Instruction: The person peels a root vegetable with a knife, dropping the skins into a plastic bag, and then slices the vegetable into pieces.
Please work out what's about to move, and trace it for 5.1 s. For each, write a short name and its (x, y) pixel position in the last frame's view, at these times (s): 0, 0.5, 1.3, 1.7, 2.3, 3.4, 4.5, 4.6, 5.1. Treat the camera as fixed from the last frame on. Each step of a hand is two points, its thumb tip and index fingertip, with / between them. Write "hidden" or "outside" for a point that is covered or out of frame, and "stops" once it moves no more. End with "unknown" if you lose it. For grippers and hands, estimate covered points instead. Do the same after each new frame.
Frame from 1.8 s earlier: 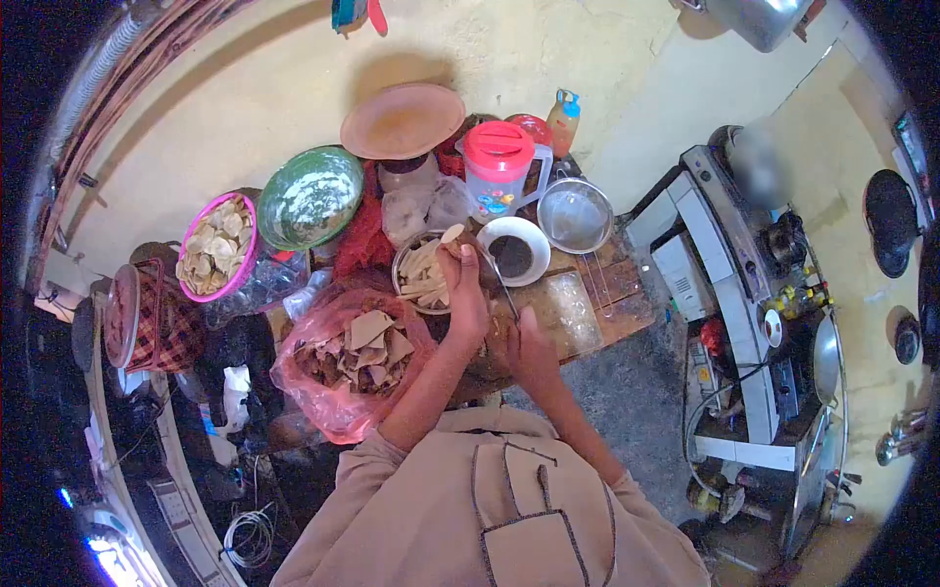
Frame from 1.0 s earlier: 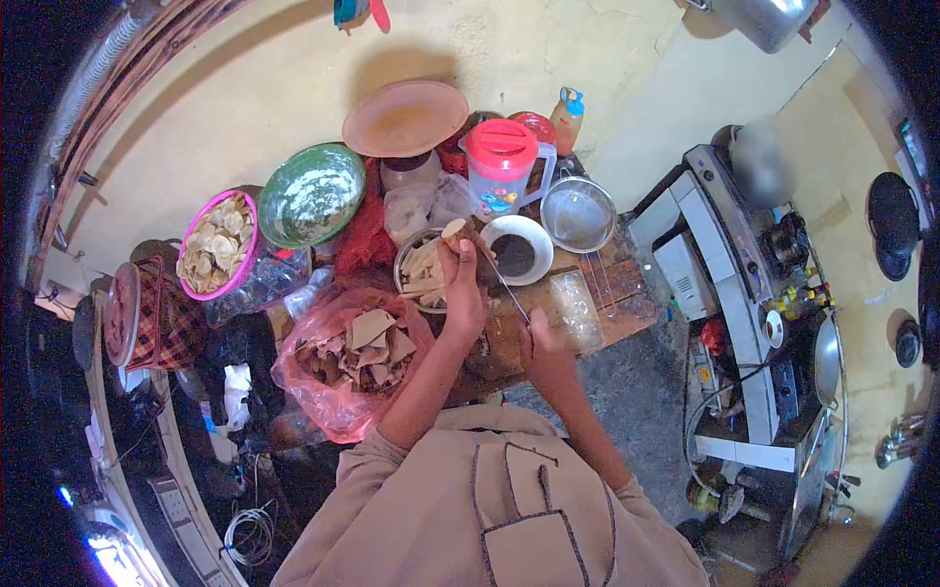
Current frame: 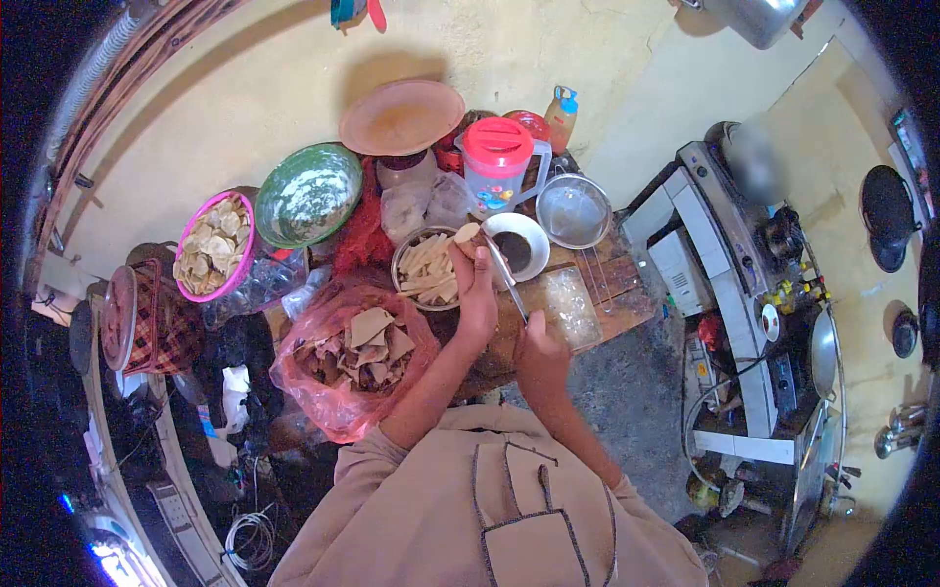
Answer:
kitchen knife: (513, 291) (513, 293) (512, 298) (516, 296) (511, 296) (531, 265) (529, 267) (529, 268) (521, 274)
cassava root piece: (477, 249) (479, 251) (478, 255) (487, 258) (483, 261) (502, 282) stops
left hand: (479, 250)/(469, 231) (476, 251)/(474, 234) (472, 254)/(480, 240) (483, 259)/(488, 242) (480, 263)/(481, 250) (498, 286)/(506, 270) (482, 280)/(493, 263) (483, 280)/(492, 265) (489, 267)/(495, 263)
right hand: (521, 326)/(530, 326) (517, 327)/(525, 326) (516, 329)/(525, 333) (520, 328)/(530, 327) (513, 327)/(522, 330) (518, 287)/(530, 282) (510, 286)/(515, 284) (511, 287)/(516, 285) (514, 291)/(522, 290)

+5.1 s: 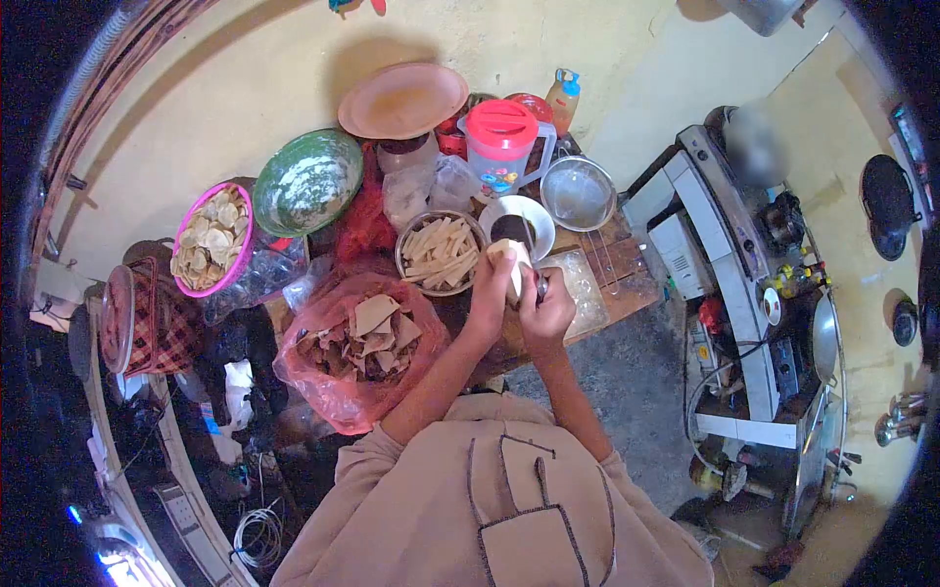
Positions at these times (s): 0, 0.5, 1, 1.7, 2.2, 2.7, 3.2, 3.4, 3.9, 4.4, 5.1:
kitchen knife: (533, 257) (560, 249) (539, 256) (542, 249) (510, 256) (489, 261) (400, 268) (424, 293) (499, 291) (444, 306) (470, 317)
cassava root piece: (508, 266) (507, 272) (502, 273) (482, 283) (448, 300) (337, 314) (365, 330) (392, 308) (453, 283) (423, 278) (394, 274)
large piece of cassava peel: hidden (520, 264) (520, 275) (511, 273) (481, 283) (481, 303) (401, 310) (375, 313) stops
left hand: (501, 251)/(506, 247) (489, 253)/(512, 249) (510, 267)/(502, 256) (493, 278)/(487, 265) (454, 294)/(457, 284) (314, 306)/(345, 295) (340, 318)/(367, 309) (374, 305)/(389, 285) (422, 271)/(450, 255) (390, 279)/(417, 253) (366, 283)/(372, 251)
right hand: (527, 274)/(535, 274) (534, 268)/(533, 267) (524, 270)/(527, 268) (509, 272)/(509, 274) (477, 283)/(479, 285) (469, 294)/(472, 296) (383, 306)/(394, 289) (430, 311)/(435, 282) (468, 318)/(482, 293) (464, 334)/(473, 298) (483, 338)/(510, 297)

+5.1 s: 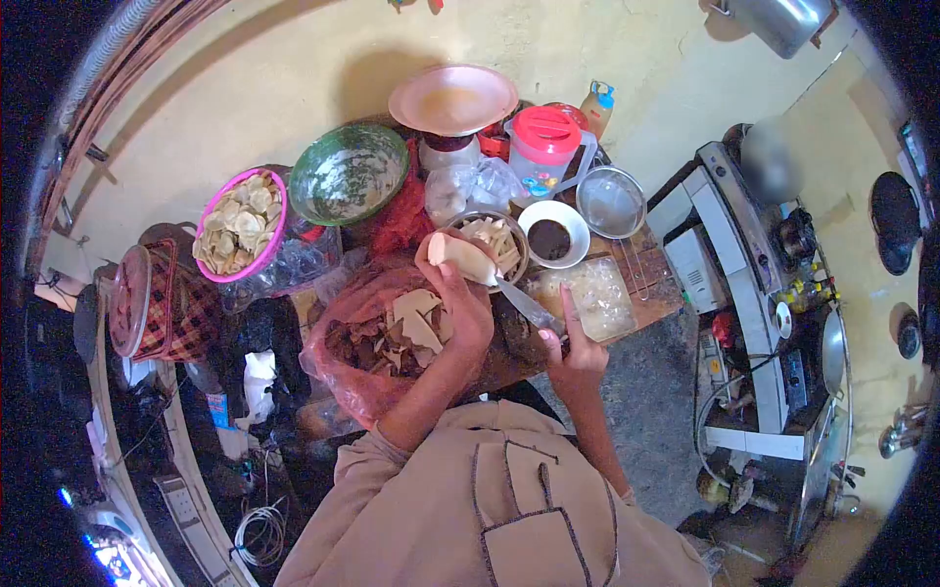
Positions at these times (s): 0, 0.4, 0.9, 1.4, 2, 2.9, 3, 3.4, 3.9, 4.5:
kitchen knife: (530, 308) (535, 308) (525, 313) (557, 272) (562, 281) (570, 278) (552, 299) (531, 297) stops
cassava root piece: (466, 260) (479, 260) (475, 266) (507, 278) (507, 287) (508, 285) (503, 280) (510, 281) (513, 286) (516, 293)
left hand: (440, 266)/(439, 236) (470, 273)/(454, 239) (452, 272)/(443, 246) (481, 268)/(488, 252) (483, 277)/(496, 268) (484, 271)/(500, 262) (482, 267)/(486, 251) (486, 271)/(487, 251) (486, 281)/(491, 257) (497, 286)/(492, 264)
right hand: (543, 329)/(570, 290) (553, 334)/(575, 293) (540, 334)/(553, 302) (529, 303)/(538, 272) (530, 294)/(527, 292) (562, 302)/(549, 284) (559, 312)/(565, 276) (549, 324)/(548, 292) (553, 325)/(553, 291) (551, 326)/(548, 302)

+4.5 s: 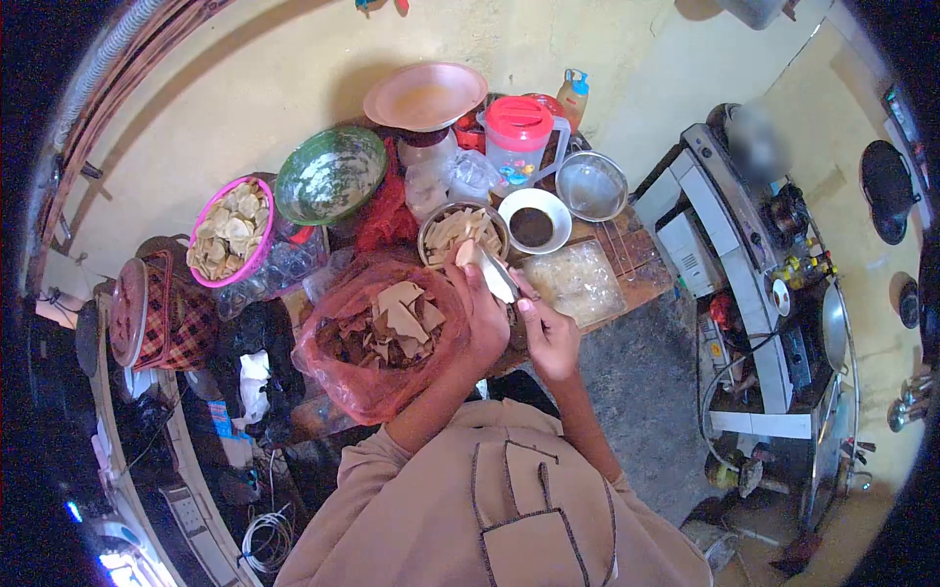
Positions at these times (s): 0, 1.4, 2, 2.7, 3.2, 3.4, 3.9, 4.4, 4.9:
kitchen knife: (504, 277) (519, 273) (512, 279) (505, 279) (501, 278) (500, 278) (511, 267) (477, 269) (496, 265)
cassava root piece: (489, 273) (486, 259) (484, 265) (479, 265) (476, 264) (473, 262) (469, 259) (469, 265) (464, 268)
left hand: (468, 266)/(464, 247) (453, 243)/(484, 228) (451, 255)/(469, 240) (441, 256)/(459, 237) (442, 255)/(457, 234) (443, 251)/(463, 232) (446, 232)/(482, 225) (439, 246)/(457, 243) (438, 243)/(461, 244)
right hand: (524, 302)/(520, 280) (539, 284)/(529, 320) (519, 297)/(507, 284) (513, 295)/(506, 273) (513, 292)/(507, 310) (507, 299)/(502, 291) (527, 278)/(519, 308) (497, 295)/(497, 267) (515, 277)/(500, 300)

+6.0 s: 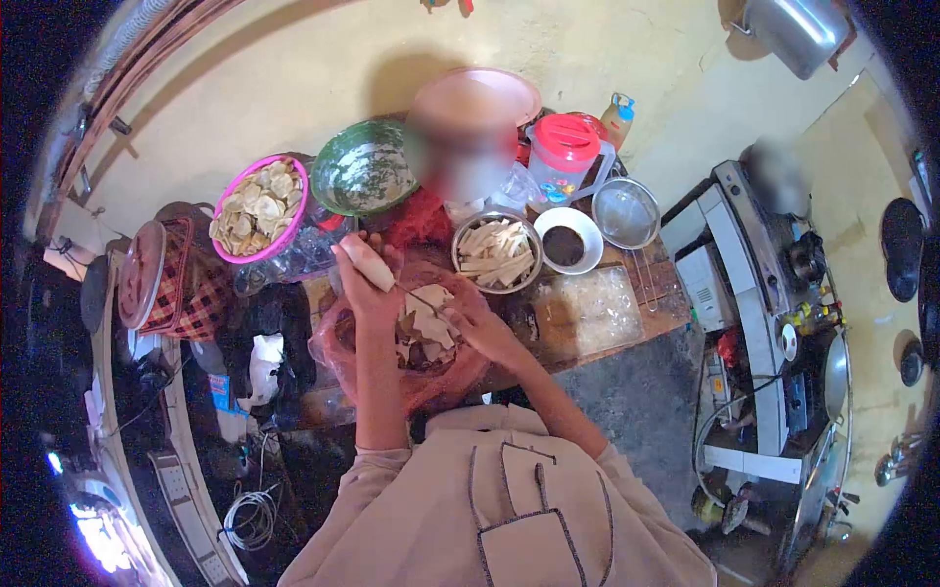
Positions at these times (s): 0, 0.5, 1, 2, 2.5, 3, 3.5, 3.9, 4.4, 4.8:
kitchen knife: (426, 304) (455, 285) (519, 284) (455, 307) (434, 317) (470, 266) (479, 273) (422, 300) (425, 303) (443, 293)
cassava root piece: (367, 263) (448, 266) (512, 280) (410, 301) (380, 305) (440, 295) (426, 289) (410, 278) (411, 284) (414, 290)
left hand: (333, 248)/(363, 238) (421, 263)/(442, 247) (499, 284)/(500, 262) (376, 291)/(398, 274) (347, 305)/(363, 283) (446, 305)/(434, 265) (408, 283)/(426, 275) (384, 269)/(413, 265) (385, 288)/(411, 277) (391, 281)/(414, 279)
right hand: (444, 318)/(446, 293) (472, 300)/(480, 265) (532, 306)/(536, 268) (475, 313)/(461, 311) (438, 316)/(435, 303) (446, 307)/(446, 282) (439, 303)/(445, 286) (445, 321)/(447, 285) (454, 324)/(449, 293) (466, 319)/(451, 310)

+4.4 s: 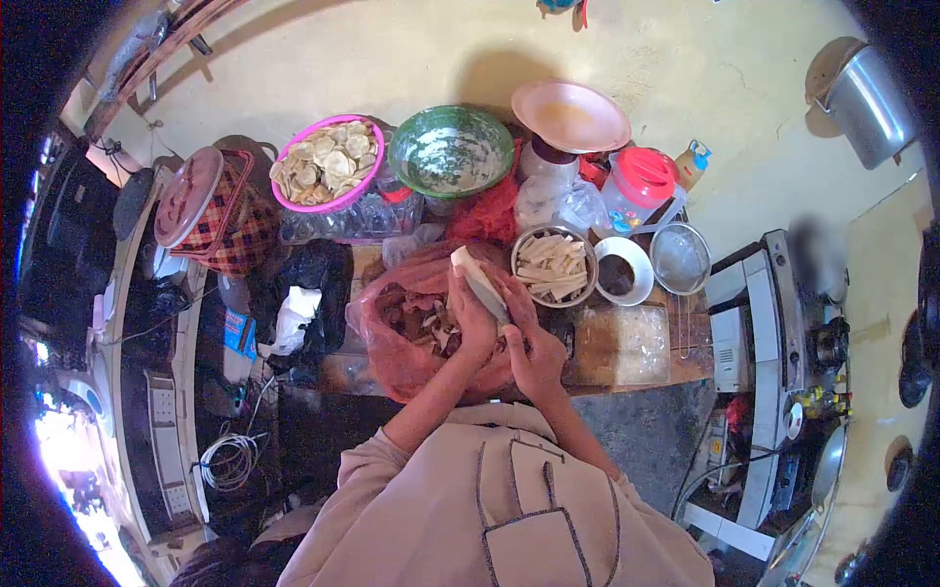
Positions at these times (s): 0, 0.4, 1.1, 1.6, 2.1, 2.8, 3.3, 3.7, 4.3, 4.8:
kitchen knife: (489, 298) (506, 293) (504, 293) (499, 303) (504, 304) (497, 304) (508, 298) (504, 297) stops
cassava root piece: (476, 276) (479, 283) (477, 295) (483, 298) (487, 297) (484, 299) (488, 304) (494, 302) stops
left hand: (450, 274)/(476, 268) (460, 268)/(481, 272) (459, 282)/(481, 283) (467, 286)/(482, 280) (471, 285)/(488, 282) (467, 288)/(487, 280) (470, 292)/(484, 283) (481, 290)/(495, 280) (485, 290)/(498, 281) (499, 291)/(495, 280)

